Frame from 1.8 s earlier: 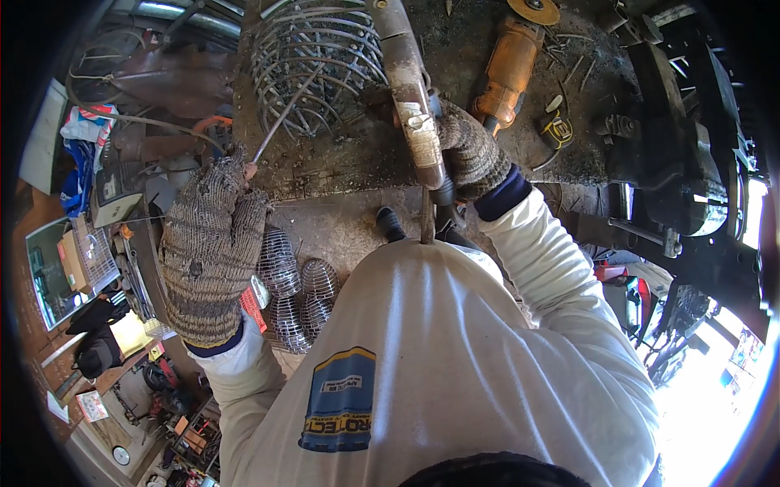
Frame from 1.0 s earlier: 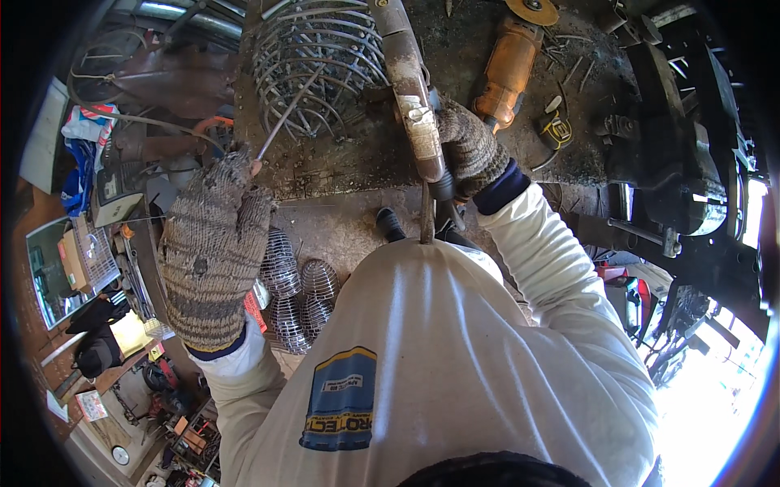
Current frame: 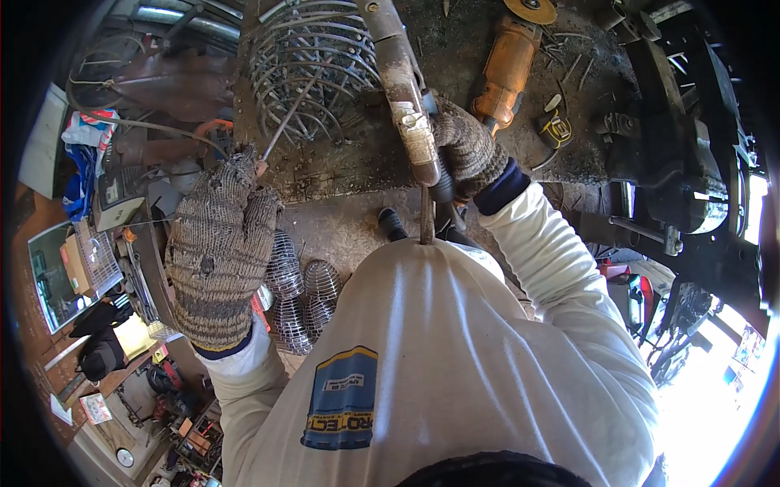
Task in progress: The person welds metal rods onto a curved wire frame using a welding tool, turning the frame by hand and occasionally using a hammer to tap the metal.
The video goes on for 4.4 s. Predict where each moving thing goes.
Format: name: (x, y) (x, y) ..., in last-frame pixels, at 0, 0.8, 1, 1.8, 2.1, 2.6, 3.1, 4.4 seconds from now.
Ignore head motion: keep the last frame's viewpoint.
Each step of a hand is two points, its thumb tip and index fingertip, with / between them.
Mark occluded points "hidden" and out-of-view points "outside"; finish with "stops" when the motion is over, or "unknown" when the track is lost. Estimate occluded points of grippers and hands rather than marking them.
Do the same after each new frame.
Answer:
welding electrode holder: (403, 89) (490, 110) (495, 121) (470, 134) (465, 136) (460, 135) (459, 135) (466, 132)
right hand: (418, 134)/(395, 113) (494, 162)/(479, 109) (500, 161)/(488, 127) (480, 168)/(475, 129) (477, 169)/(466, 136) (470, 172)/(466, 136) (469, 169)/(465, 136) (476, 173)/(473, 131)

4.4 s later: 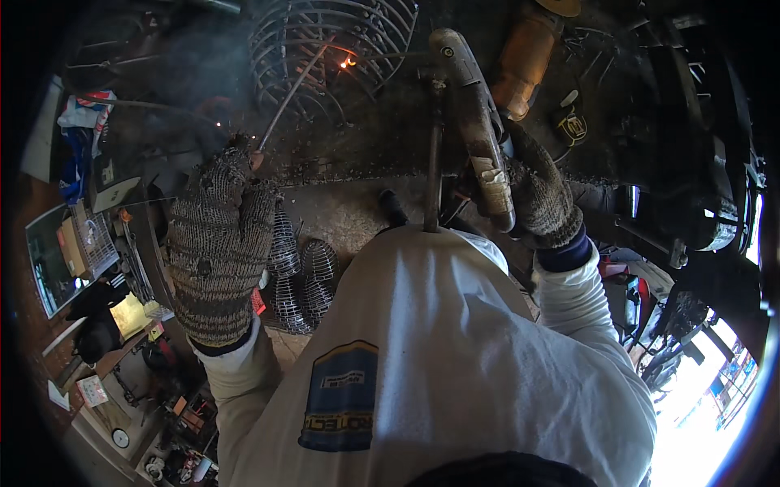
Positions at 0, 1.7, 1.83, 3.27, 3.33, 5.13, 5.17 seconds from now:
welding electrode holder: (477, 123) (472, 123) (469, 123) (469, 124) (469, 124) (492, 129) (494, 130)
left hand: (257, 186)/(250, 150) (257, 193)/(252, 154) (258, 196)/(251, 156) (258, 190)/(259, 152) (258, 192)/(255, 153) (246, 188)/(246, 166) (247, 191)/(247, 168)
right hand: (485, 168)/(483, 122) (481, 165)/(476, 123) (477, 169)/(473, 127) (469, 192)/(475, 134) (468, 189)/(473, 133) (480, 190)/(482, 150) (480, 191)/(482, 150)

